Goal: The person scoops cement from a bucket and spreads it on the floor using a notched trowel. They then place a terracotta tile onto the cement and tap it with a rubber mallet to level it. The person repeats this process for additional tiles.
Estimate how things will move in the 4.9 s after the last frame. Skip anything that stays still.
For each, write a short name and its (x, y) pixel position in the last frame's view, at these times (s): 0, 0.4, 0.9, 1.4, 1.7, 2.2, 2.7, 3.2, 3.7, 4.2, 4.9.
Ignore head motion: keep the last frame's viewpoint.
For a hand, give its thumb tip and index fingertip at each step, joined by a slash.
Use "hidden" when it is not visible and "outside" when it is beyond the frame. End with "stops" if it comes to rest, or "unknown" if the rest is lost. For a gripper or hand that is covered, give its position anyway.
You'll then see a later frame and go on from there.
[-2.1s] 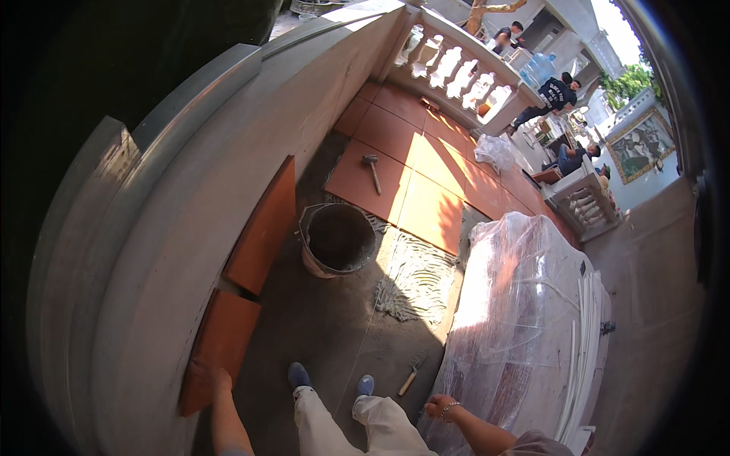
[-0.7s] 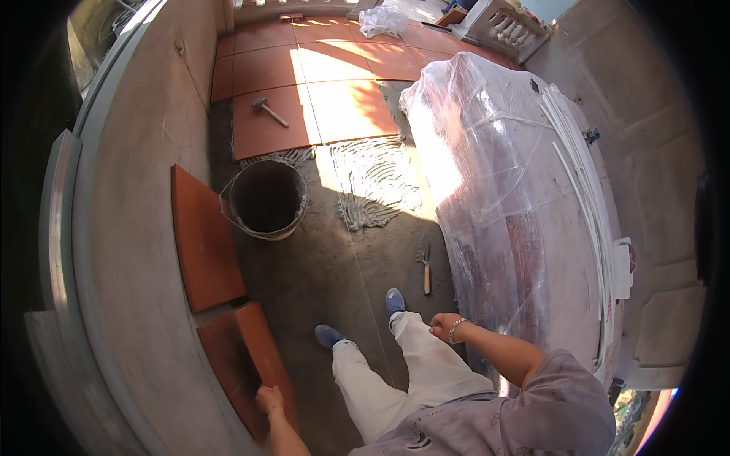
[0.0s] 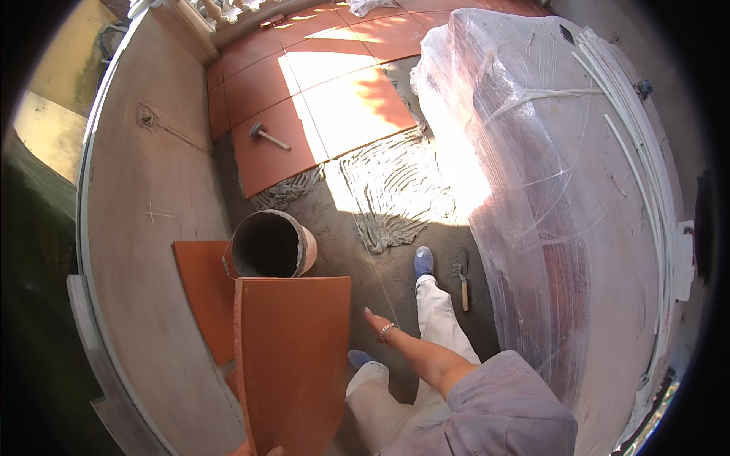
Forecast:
square terracotta tile: (293, 359) (251, 205) (309, 170) (375, 197) (390, 192) (394, 189) (395, 191) (397, 189) (396, 187) stops
left hand: (276, 448)/(258, 439) (267, 343)/(222, 308) (263, 259)/(258, 249) (323, 199)/(326, 201) (339, 189)/(342, 195) (343, 183)/(344, 186) (344, 183)/(346, 186) (348, 183)/(347, 191) (345, 187)/(344, 194) (360, 182)/(351, 183) (381, 194)/(367, 170)
right hand: (364, 308)/(367, 320) (372, 185)/(344, 196) (415, 187)/(394, 192) (442, 218)/(431, 224) (447, 217)/(438, 219) (446, 217)/(440, 216) (447, 218)/(440, 216) (449, 216)/(441, 218) (446, 219)/(442, 222) (445, 222)/(441, 225) (401, 180)/(410, 157)

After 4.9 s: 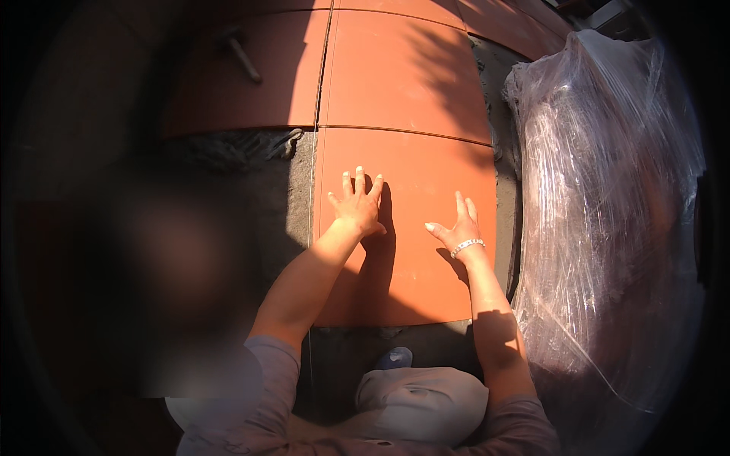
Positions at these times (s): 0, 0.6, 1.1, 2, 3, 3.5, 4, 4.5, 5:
rubber mallet with wooden handle: (241, 55) (241, 55) (241, 55) (258, 79) (520, 226) (472, 257) (490, 279) (471, 284) (482, 280)
left hand: (381, 233)/(376, 178) (277, 100)/(264, 92) (271, 88)/(266, 81) (282, 106)/(279, 114) (389, 301)/(392, 244) unknown
right hand: (429, 228)/(462, 194) (410, 244)/(432, 192) unknown

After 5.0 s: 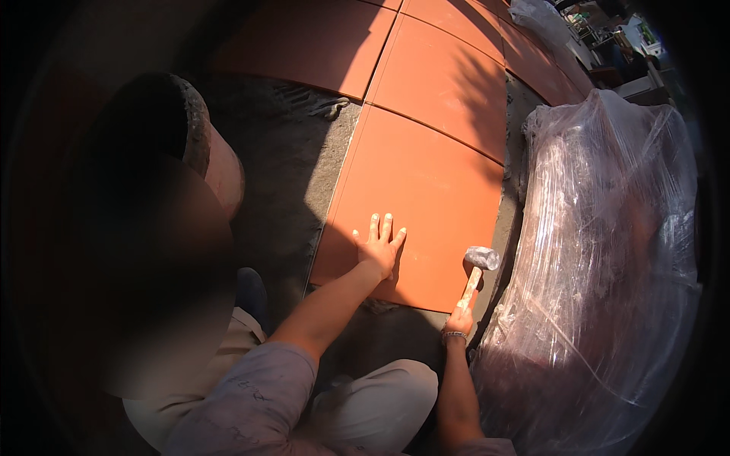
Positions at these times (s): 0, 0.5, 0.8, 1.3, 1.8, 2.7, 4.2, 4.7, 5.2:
rubber mallet with wooden handle: (474, 278) (482, 231) (470, 224) (443, 228) (446, 233) (436, 236) (399, 201) (406, 202) (424, 210)
left hand: (390, 277)/(403, 229) (375, 277)/(373, 226) (375, 277)/(374, 227) unknown
right hand: (458, 304)/(457, 307) (468, 259)/(460, 266) (457, 254)/(454, 265) (442, 258)/(446, 267) (446, 265)/(446, 276) (438, 265)/(437, 277) (408, 233)/(413, 243) (415, 239)/(419, 245) (419, 249)/(422, 257)

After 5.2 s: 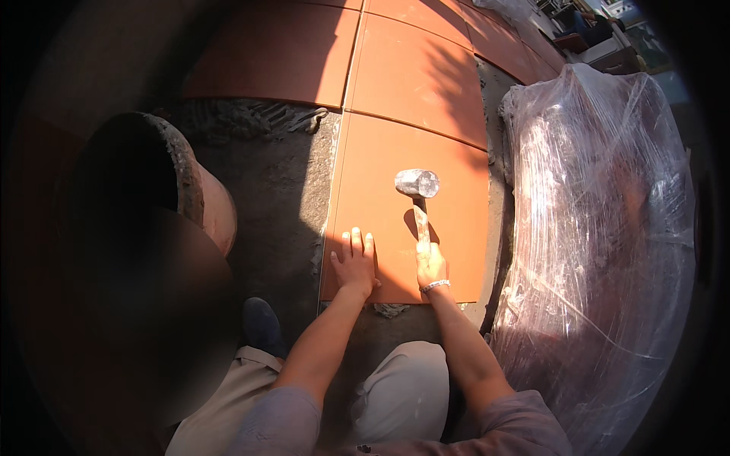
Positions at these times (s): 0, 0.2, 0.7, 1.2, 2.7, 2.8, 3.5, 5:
rubber mallet with wooden handle: (420, 210) (440, 235) (500, 241) (499, 243) (479, 206) (479, 211) (468, 238) (471, 253)
left hand: (377, 284)/(368, 237) (374, 284)/(364, 237) (410, 272)/(416, 224) (410, 275)/(420, 226) (402, 275)/(415, 226) (402, 274)/(416, 225) (407, 273)/(419, 224) (399, 290)/(396, 248)
right hand: (420, 247)/(423, 254) (434, 264)/(439, 272) (478, 271)/(472, 273) (478, 266)/(470, 271) (462, 241)/(462, 250) (462, 243)/(462, 250) (459, 268)/(459, 275) (458, 290)/(455, 293)

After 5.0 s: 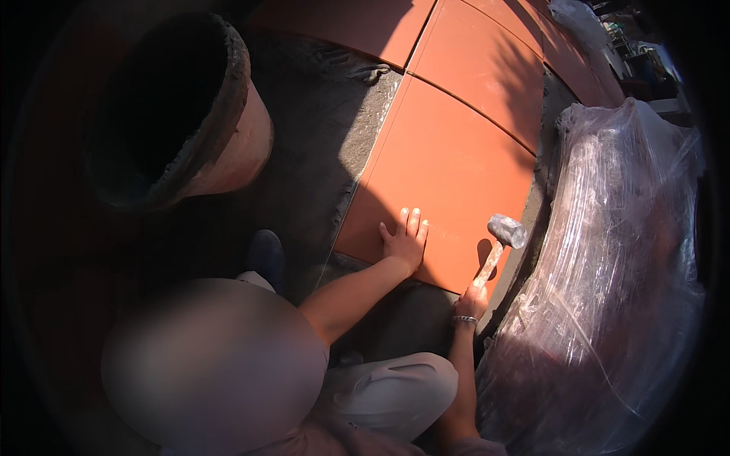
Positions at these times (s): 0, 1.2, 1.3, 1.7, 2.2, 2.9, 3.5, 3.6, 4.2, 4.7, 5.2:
rubber mallet with wooden handle: (496, 251) (518, 203) (503, 199) (520, 188) (527, 191) (523, 178) (500, 200) (504, 196) (500, 230) (473, 257) (430, 274)
left hand: (415, 266)/(424, 222) (437, 231)/(463, 188) (437, 232)/(463, 188) (436, 233)/(462, 188) (435, 232)/(462, 188) (433, 231)/(459, 187) (435, 232)/(461, 188) (435, 232)/(462, 188) (435, 230)/(463, 186) (425, 254)/(442, 231) (414, 267)/(427, 246)
right hand: (473, 284)/(468, 288) (500, 225)/(495, 234) (495, 222)/(492, 234) (510, 214)/(506, 223) (509, 205)/(504, 213) (510, 205)/(507, 215) (492, 222)/(490, 232) (493, 224)/(490, 235) (481, 253)/(478, 264) (462, 292)/(459, 297) (428, 317)/(427, 325)

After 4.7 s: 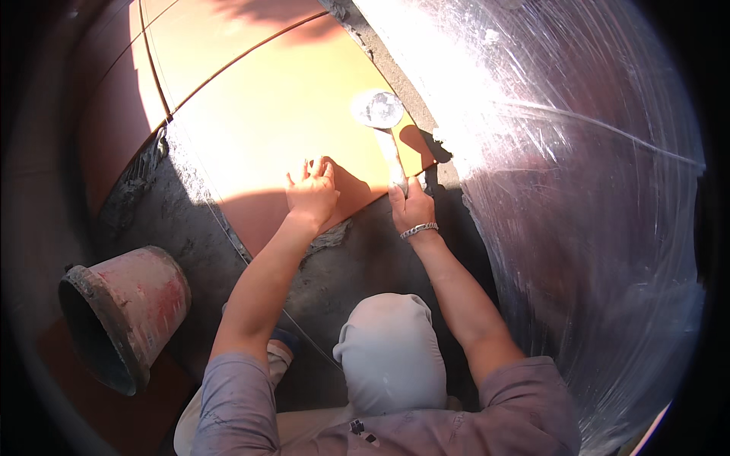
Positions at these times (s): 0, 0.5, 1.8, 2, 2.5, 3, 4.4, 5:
rubber mallet with wooden handle: (387, 139) (375, 190) hidden hidden hidden (275, 387) stops
notched trowel: hidden hidden (317, 169) (105, 224) (134, 253) (189, 238) (190, 310) (163, 278)
cement bucket with wire handle: (123, 317) (123, 317) (123, 317) (123, 317) (116, 305) (112, 320) (148, 386) (193, 433)
left hand: (332, 193)/(324, 161) (333, 213)/(327, 185) outside/(148, 455) outside (86, 359)/(94, 349) (76, 361)/(85, 357) (120, 427)/(130, 431) outside
right hand: (391, 187)/(402, 189) (394, 235)/(407, 238) (335, 231)/(340, 214) (151, 259)/(152, 242) (143, 252)/(174, 240) (220, 271)/(206, 248) (238, 389)/(259, 383) (210, 365)/(234, 358)

